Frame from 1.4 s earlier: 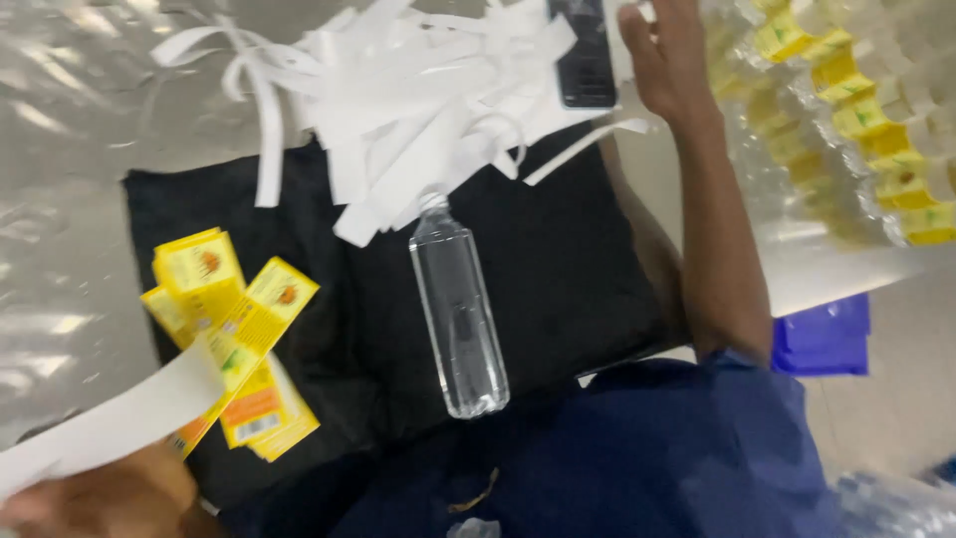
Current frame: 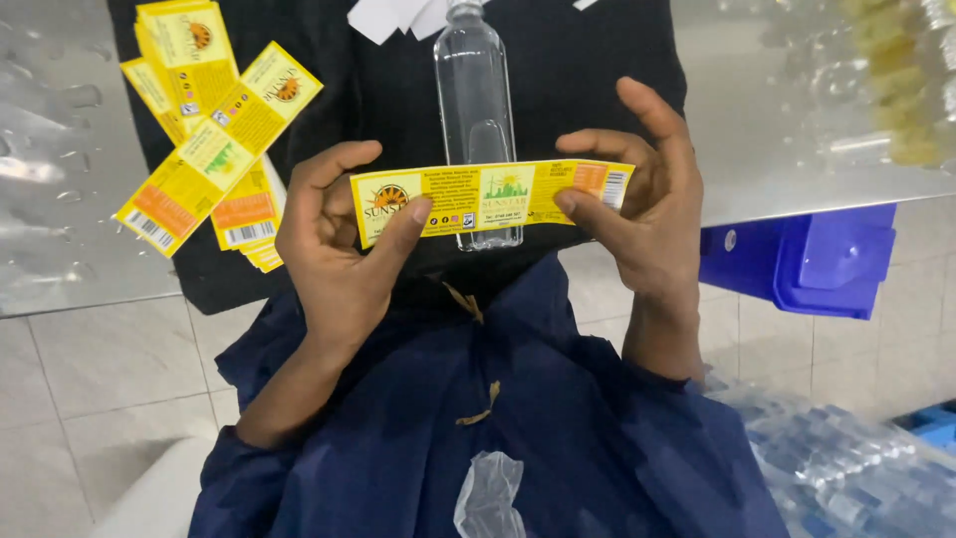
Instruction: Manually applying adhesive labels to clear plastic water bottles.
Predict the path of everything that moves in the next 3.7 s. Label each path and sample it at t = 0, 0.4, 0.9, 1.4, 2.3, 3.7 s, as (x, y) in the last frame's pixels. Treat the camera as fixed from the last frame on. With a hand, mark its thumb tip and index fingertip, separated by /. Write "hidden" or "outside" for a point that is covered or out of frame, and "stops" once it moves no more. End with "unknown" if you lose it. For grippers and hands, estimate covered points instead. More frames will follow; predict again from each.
clear plastic water bottle: (476, 120) (476, 120) (476, 120) (476, 120) (619, 113) outside
yellow adhesive label: (493, 196) (477, 200) (479, 197) (475, 187) (453, 136) outside
left hand: (424, 201)/(377, 158) (418, 208)/(379, 166) (423, 204)/(388, 165) (425, 199)/(392, 160) (558, 248)/(477, 189) (462, 236)/(479, 218)
right hand: (561, 202)/(613, 98) (546, 192)/(591, 100) (548, 190)/(589, 101) (555, 172)/(573, 139) (541, 143)/(767, 106) outside

